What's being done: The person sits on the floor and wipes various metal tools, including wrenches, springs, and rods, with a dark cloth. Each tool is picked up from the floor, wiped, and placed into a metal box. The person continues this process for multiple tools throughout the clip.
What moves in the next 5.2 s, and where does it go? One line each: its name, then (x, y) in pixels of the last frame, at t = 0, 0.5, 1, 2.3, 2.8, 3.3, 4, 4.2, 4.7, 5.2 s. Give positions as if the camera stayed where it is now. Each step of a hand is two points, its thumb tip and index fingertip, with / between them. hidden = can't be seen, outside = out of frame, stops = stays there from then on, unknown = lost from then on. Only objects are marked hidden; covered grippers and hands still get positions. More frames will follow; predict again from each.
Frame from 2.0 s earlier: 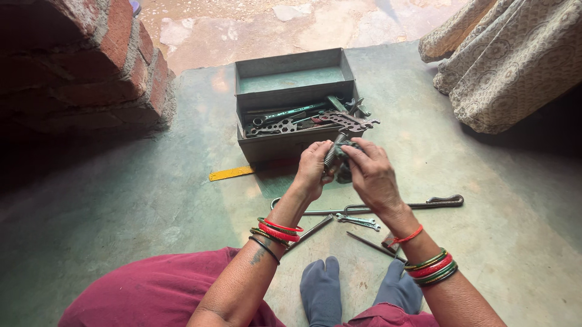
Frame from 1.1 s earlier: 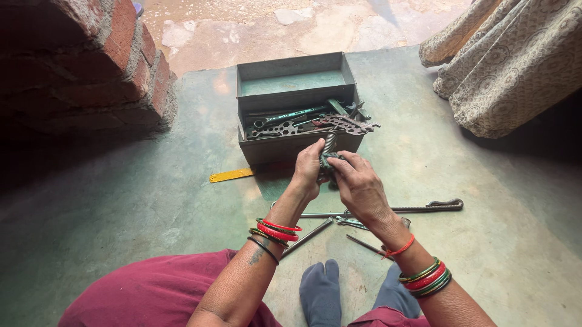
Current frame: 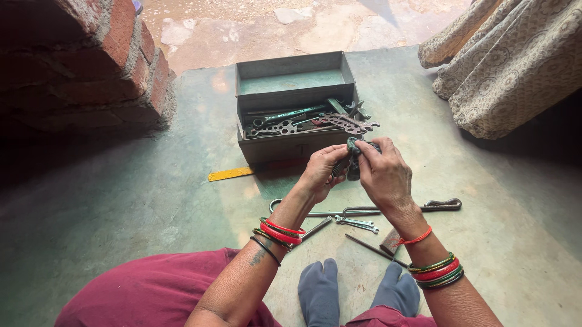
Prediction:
dark cloth: (356, 154) (349, 167) (346, 155) (368, 166) (372, 146) (405, 150) (367, 160) (369, 160) (385, 167) (358, 147)
metal coil spring: (340, 165) (338, 153) (341, 154) (362, 139) (359, 136) (343, 133) (347, 134) (346, 133) (339, 140) (344, 146)
left hand: (347, 148)/(352, 148) (331, 139)/(344, 144) (343, 143)/(349, 135) (351, 151)/(362, 127) (352, 151)/(363, 135) (346, 134)/(343, 117) (339, 130)/(336, 124) (336, 129)/(334, 119) (334, 130)/(335, 119) (338, 139)/(341, 133)
right hand: (361, 155)/(359, 141) (351, 168)/(345, 152) (355, 163)/(347, 143) (373, 154)/(365, 145) (375, 153)/(372, 141) (420, 126)/(411, 119) (377, 146)/(368, 140) (386, 142)/(371, 140) (389, 144)/(383, 143) (356, 154)/(356, 144)

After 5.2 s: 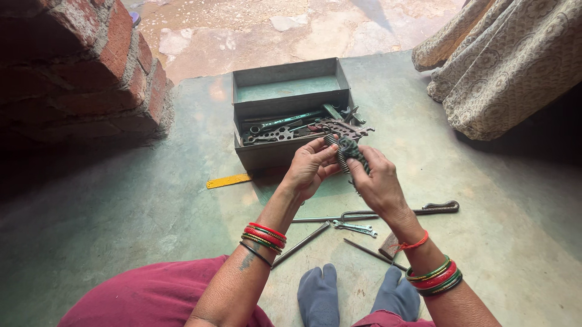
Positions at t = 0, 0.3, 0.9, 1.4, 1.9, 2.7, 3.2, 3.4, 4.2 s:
dark cloth: (354, 153) (367, 186) (381, 153) (374, 153) (380, 158) (373, 213) (372, 246) (389, 230) (371, 195)
metal coil spring: (338, 153) (336, 145) (363, 119) (362, 122) (360, 125) (360, 132) stops
small silver wrench: (353, 225) (353, 225) (353, 225) (353, 225) (353, 225) (353, 225) (353, 225) (353, 225) (360, 176)
left hand: (334, 145)/(337, 139) (327, 139)/(328, 133) (346, 115)/(342, 111) (349, 115)/(349, 114) (345, 114)/(346, 112) (356, 193)/(356, 190) (342, 204)/(345, 202) (342, 204)/(344, 202) (359, 175)/(362, 174)
right hand: (351, 160)/(352, 150) (364, 155)/(363, 169) (384, 127)/(380, 125) (378, 129)/(376, 127) (384, 132)/(386, 125) (370, 189)/(370, 191) (357, 225)/(358, 222) (356, 221)/(357, 220) (369, 170)/(366, 170)

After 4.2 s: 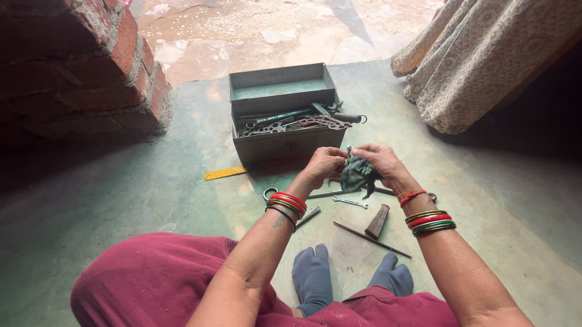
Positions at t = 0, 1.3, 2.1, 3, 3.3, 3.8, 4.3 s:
dark cloth: (358, 174) (381, 162) (364, 142) (352, 139) (380, 129) (384, 127) (348, 162)
small silver wrench: (348, 153) hidden (355, 155) (339, 148) (347, 135) (355, 139) (347, 137)
left hand: (347, 157)/(350, 157) (363, 216)/(366, 216) (350, 163)/(352, 161) (337, 143)/(343, 145) (336, 149)/(338, 144) (339, 149)/(342, 144) (338, 138)/(340, 136)
right hand: (356, 151)/(353, 152) (378, 159)/(377, 147) (366, 140)/(367, 129) (352, 143)/(348, 134) (380, 129)/(377, 121) (382, 130)/(379, 120) (352, 155)/(345, 151)

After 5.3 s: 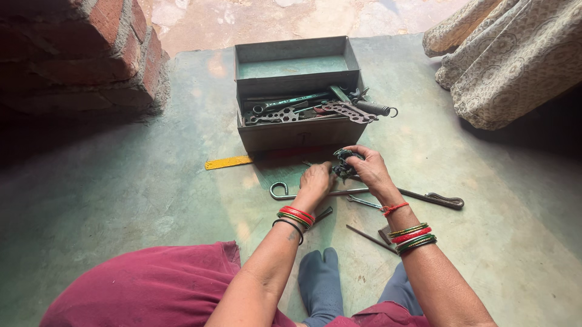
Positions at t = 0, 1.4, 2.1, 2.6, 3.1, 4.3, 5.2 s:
dark cloth: (345, 163) (366, 162) (345, 134) (325, 120) (314, 120) (354, 155) (358, 158)
small silver wrench: hidden (357, 157) (344, 140) (348, 149) (348, 131) (365, 111) (361, 115)
left hand: (334, 176)/(329, 171) (351, 166)/(348, 162) (333, 129)/(336, 125) (330, 123)/(322, 116) (313, 121)/(307, 112) (352, 155)/(350, 148) (357, 159)/(354, 150)
right hand: (348, 160)/(341, 151) (374, 153)/(364, 148) (352, 146)/(359, 149) (343, 157)/(342, 156) (362, 145)/(356, 141) (379, 112)/(380, 112) (386, 124)/(387, 122)

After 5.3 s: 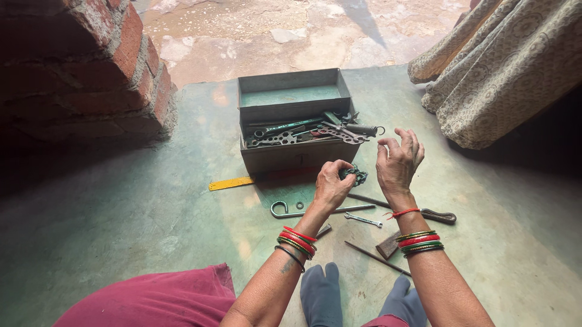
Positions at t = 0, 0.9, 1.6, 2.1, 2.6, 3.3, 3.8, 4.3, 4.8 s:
dark cloth: (353, 175) (380, 184) (377, 184) (390, 168) (389, 152) (343, 160) (379, 165) (360, 154) (369, 145)
small silver wrench: (363, 220) (366, 219) (362, 180) (356, 163) (356, 158) (346, 155) (339, 153) (350, 163) (358, 163)
left hand: (353, 177)/(350, 168) (359, 207)/(361, 205) (361, 181)/(364, 180) (351, 171)/(353, 165) (350, 168)/(355, 161) (326, 139)/(347, 150) (335, 151)/(342, 146) (348, 160)/(353, 154) (356, 168)/(360, 157)
right hand: (379, 146)/(380, 145) (388, 183)/(386, 172) (381, 174)/(377, 167) (389, 163)/(390, 151) (387, 155)/(388, 140) (344, 171)/(340, 157) (376, 161)/(378, 138) (364, 164)/(358, 152) (369, 155)/(365, 143)

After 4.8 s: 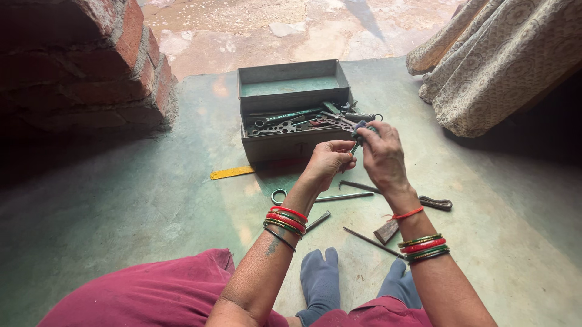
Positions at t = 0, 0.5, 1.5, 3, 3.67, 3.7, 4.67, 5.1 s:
dark cloth: (363, 131) (373, 128) (351, 161) (354, 136) (359, 128) (357, 134) (381, 169) (379, 161)
small silver wrench: (353, 150) (350, 151) (335, 145) (347, 139) (349, 135) (347, 136) (348, 160) (361, 127)
left hand: (352, 156)/(355, 145) (347, 149)/(353, 143) (331, 134)/(333, 131) (346, 139)/(348, 135) (348, 138)/(349, 133) (350, 138)/(350, 134) (347, 148)/(346, 147) (355, 113)/(351, 107)
right hand: (364, 141)/(360, 129) (374, 134)/(372, 120) (352, 165)/(342, 153) (358, 145)/(351, 137) (362, 139)/(355, 131) (360, 141)/(352, 132) (373, 142)/(374, 152) (375, 136)/(374, 140)

